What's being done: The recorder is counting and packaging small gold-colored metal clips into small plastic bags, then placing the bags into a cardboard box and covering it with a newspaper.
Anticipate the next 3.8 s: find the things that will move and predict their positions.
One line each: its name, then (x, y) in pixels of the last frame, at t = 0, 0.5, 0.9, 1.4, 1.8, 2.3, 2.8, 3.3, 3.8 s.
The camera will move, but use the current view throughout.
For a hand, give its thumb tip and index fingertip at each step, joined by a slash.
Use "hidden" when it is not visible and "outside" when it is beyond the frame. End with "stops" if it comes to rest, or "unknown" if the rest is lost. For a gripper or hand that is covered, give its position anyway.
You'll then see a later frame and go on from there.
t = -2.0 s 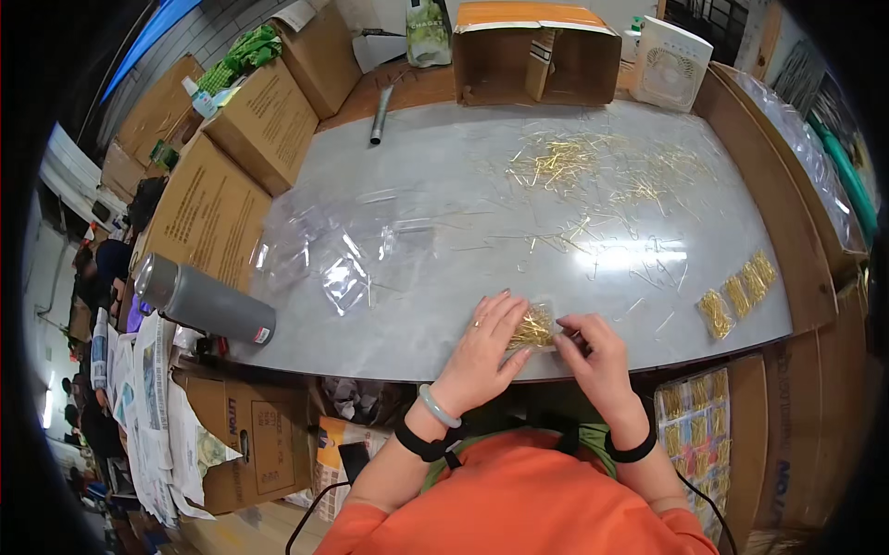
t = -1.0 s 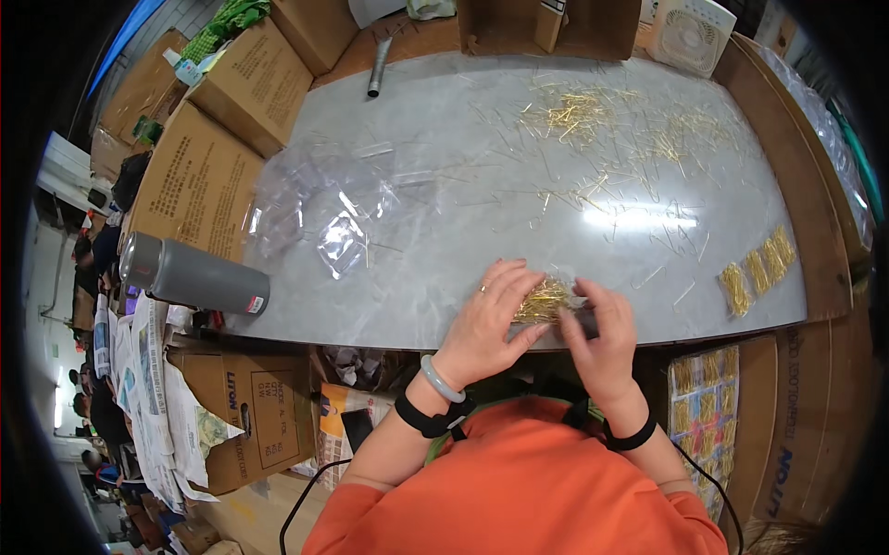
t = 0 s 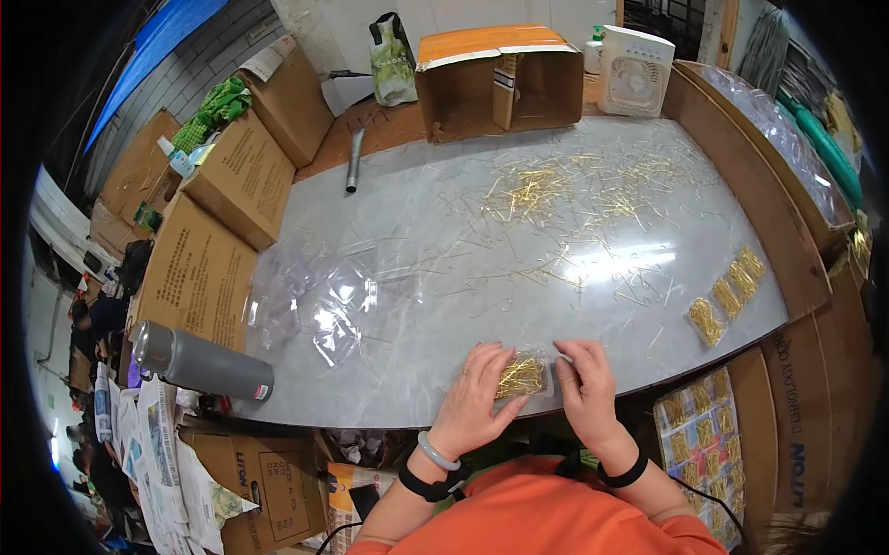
small clear plastic case: (522, 375) (519, 377) (515, 386) (546, 349) (528, 362) (534, 363) (536, 361) (536, 364) (541, 367)
bunch of gold metal clips: (520, 376) (519, 377) (513, 386) (543, 350) (528, 362) (533, 363) (535, 363) (535, 366) (541, 369)
left hand: (522, 398)/(509, 348) (523, 400)/(515, 354) (522, 403)/(512, 361) (518, 395)/(492, 354) (546, 398)/(514, 341) (542, 392)/(514, 344) (543, 390)/(517, 345) (545, 400)/(524, 357) (536, 388)/(528, 350)
right hand: (559, 362)/(559, 347) (546, 367)/(538, 355) (547, 371)/(539, 359) (577, 361)/(582, 352) (565, 342)/(570, 335) (564, 349)/(564, 347) (568, 347)/(572, 338) (545, 367)/(558, 347) (570, 357)/(569, 350)

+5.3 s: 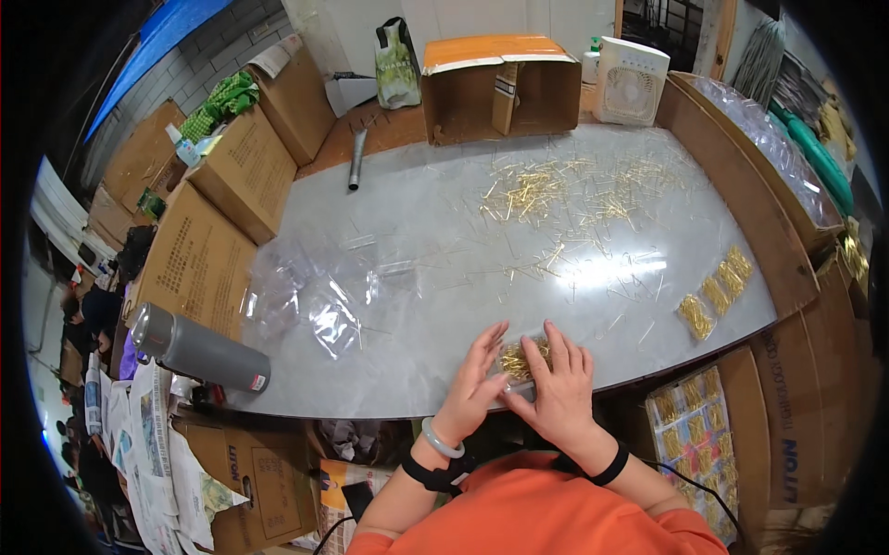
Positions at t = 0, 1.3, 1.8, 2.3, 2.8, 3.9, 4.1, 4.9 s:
small clear plastic case: (520, 362) (550, 350) (550, 347) (556, 351) (558, 352) (553, 348) (555, 345) (554, 333)
bunch of gold metal clips: (518, 362) (548, 350) (550, 347) (556, 351) (558, 352) (553, 348) (555, 344) (552, 334)
left hand: (506, 372)/(503, 325) (517, 377)/(516, 336) (534, 374)/(526, 345) (541, 383)/(537, 340) (540, 383)/(540, 346) (538, 392)/(536, 343) (541, 393)/(538, 344) (552, 372)/(531, 332)
right hand: (513, 390)/(528, 339) (541, 371)/(550, 328) (545, 368)/(565, 317) (565, 373)/(567, 357) (556, 381)/(558, 370) (548, 369)/(557, 325) (553, 359)/(566, 316) (583, 346)/(576, 328)

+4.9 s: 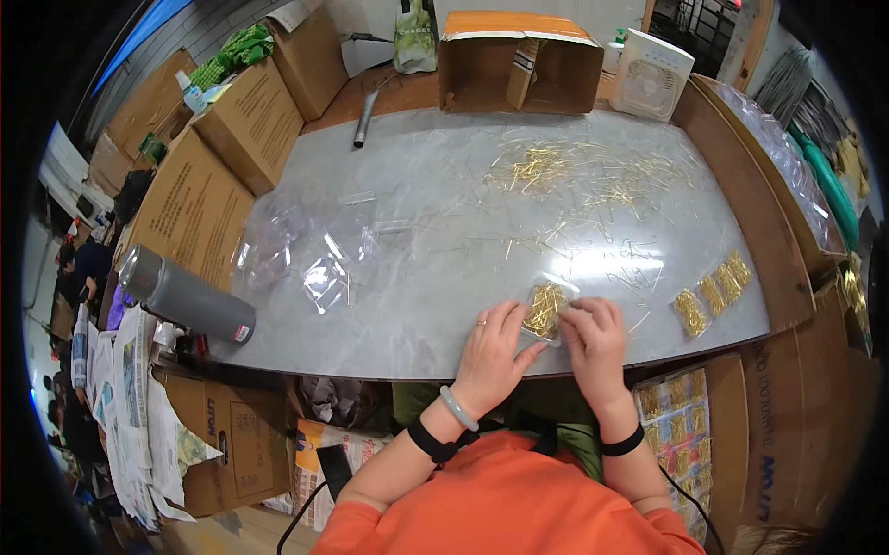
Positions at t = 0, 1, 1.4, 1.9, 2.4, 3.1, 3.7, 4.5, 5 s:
small clear plastic case: (546, 309) (536, 333) (528, 338) (530, 319) (529, 333) (527, 348) (528, 355) (530, 353) (521, 358)
bunch of gold metal clips: (545, 309) (536, 332) (523, 339) (530, 319) (529, 333) (526, 350) (528, 356) (529, 353) (521, 358)
left hand: (540, 349)/(523, 305) (520, 350)/(520, 316) (525, 370)/(513, 304) (511, 356)/(490, 328) (531, 360)/(511, 317) (523, 379)/(514, 331) stops
right hand: (574, 326)/(569, 307) (545, 349)/(556, 317) (539, 341)/(544, 326) (553, 337)/(555, 327) (562, 322)/(565, 317) (573, 340)/(574, 343) (548, 335)/(558, 331) (563, 331)/(561, 335) (540, 355)/(542, 338)

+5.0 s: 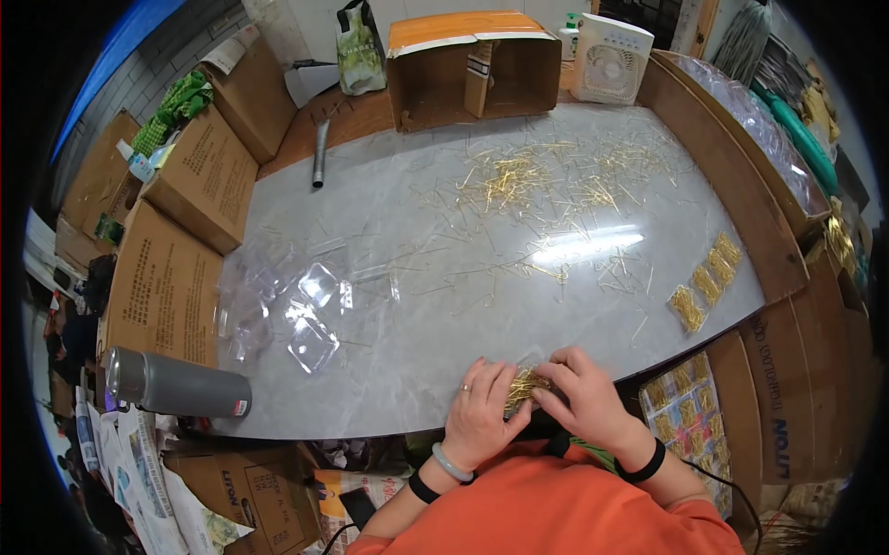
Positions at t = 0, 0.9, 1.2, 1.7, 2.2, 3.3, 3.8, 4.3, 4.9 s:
small clear plastic case: (525, 388) (518, 386) (515, 385) (537, 361) (545, 369) (547, 364) (542, 358) (516, 374) (519, 376)
bunch of gold metal clips: (525, 388) (515, 386) (513, 387) (536, 363) (544, 370) (546, 364) (540, 359) (515, 375) (521, 375)
left hand: (527, 401)/(512, 364) (497, 436)/(474, 402) (421, 541)/(416, 538) (429, 504)/(425, 502) (427, 504)/(424, 504) (424, 525)/(420, 526) (503, 417)/(487, 389) (535, 404)/(495, 349) (536, 397)/(505, 352)
right hand: (544, 384)/(543, 367) (511, 408)/(520, 367) (503, 412)/(511, 362) (528, 379)/(542, 334) (541, 385)/(548, 342) (541, 393)/(566, 316) (558, 379)/(572, 335) (555, 367)/(549, 347) (531, 353)/(527, 331)

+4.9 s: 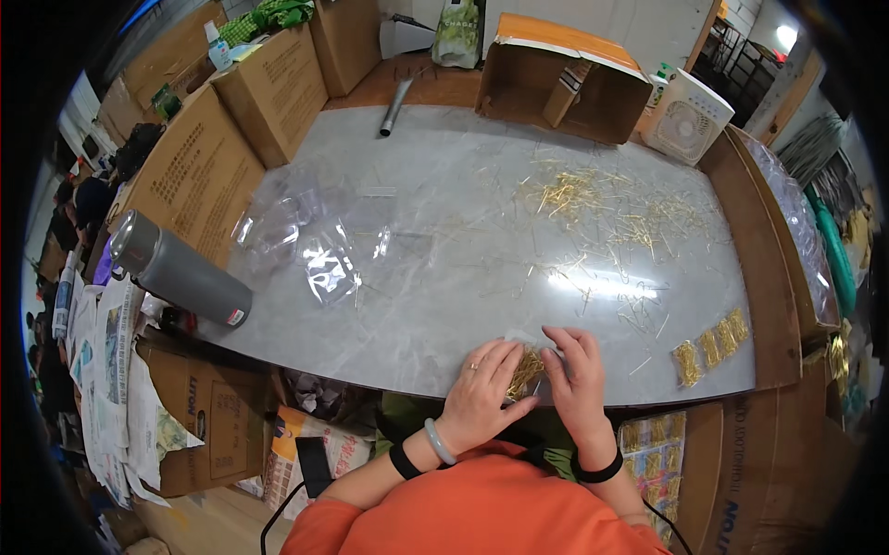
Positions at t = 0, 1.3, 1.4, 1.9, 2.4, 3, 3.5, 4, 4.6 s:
left hand: (530, 398)/(518, 344) (536, 399)/(522, 350) (533, 397)/(521, 351) (533, 399)/(519, 352) (531, 403)/(534, 378) (529, 395)/(517, 361) (507, 387)/(513, 355) (514, 387)/(508, 353) (523, 400)/(508, 344)
right hand: (541, 354)/(545, 332) (557, 378)/(557, 361) (554, 375)/(553, 356) (544, 376)/(549, 362) (553, 361)/(554, 347) (534, 378)/(542, 342) (535, 360)/(539, 352) (537, 357)/(540, 350) (532, 356)/(532, 337)

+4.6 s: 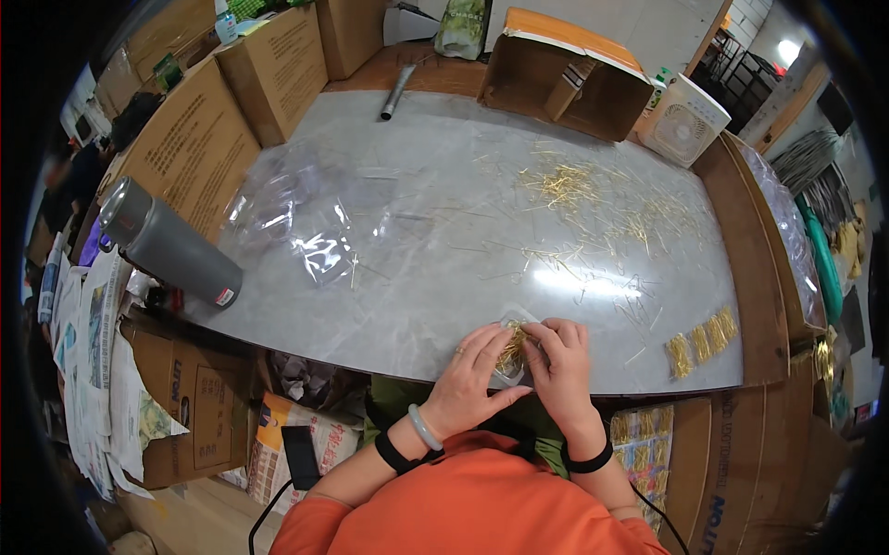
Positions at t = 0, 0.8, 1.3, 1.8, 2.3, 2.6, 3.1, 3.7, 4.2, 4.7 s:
small clear plastic case: (513, 347) (506, 360) (506, 363) (508, 360) (510, 361) (506, 359) (463, 317) (447, 306) stops
bunch of gold metal clips: (513, 348) (508, 356) (508, 362) (513, 355) (514, 362) (519, 348) (562, 324) (538, 346) (548, 336) (520, 305)
left hand: (522, 387)/(509, 329) (507, 385)/(501, 321) (510, 384)/(513, 341) (514, 387)/(509, 325) (515, 391)/(507, 328) (506, 386)/(492, 316) (451, 341)/(446, 291) (522, 375)/(527, 319) (520, 349)/(518, 300) (529, 311)/(530, 297)
right hand: (531, 343)/(532, 324) (517, 360)/(532, 345) (528, 366)/(533, 346) (531, 364)/(540, 346) (523, 378)/(528, 353) (531, 363)/(539, 344) (561, 343)/(572, 327) (552, 363)/(549, 327) (553, 350)/(562, 322) (568, 348)/(579, 318)

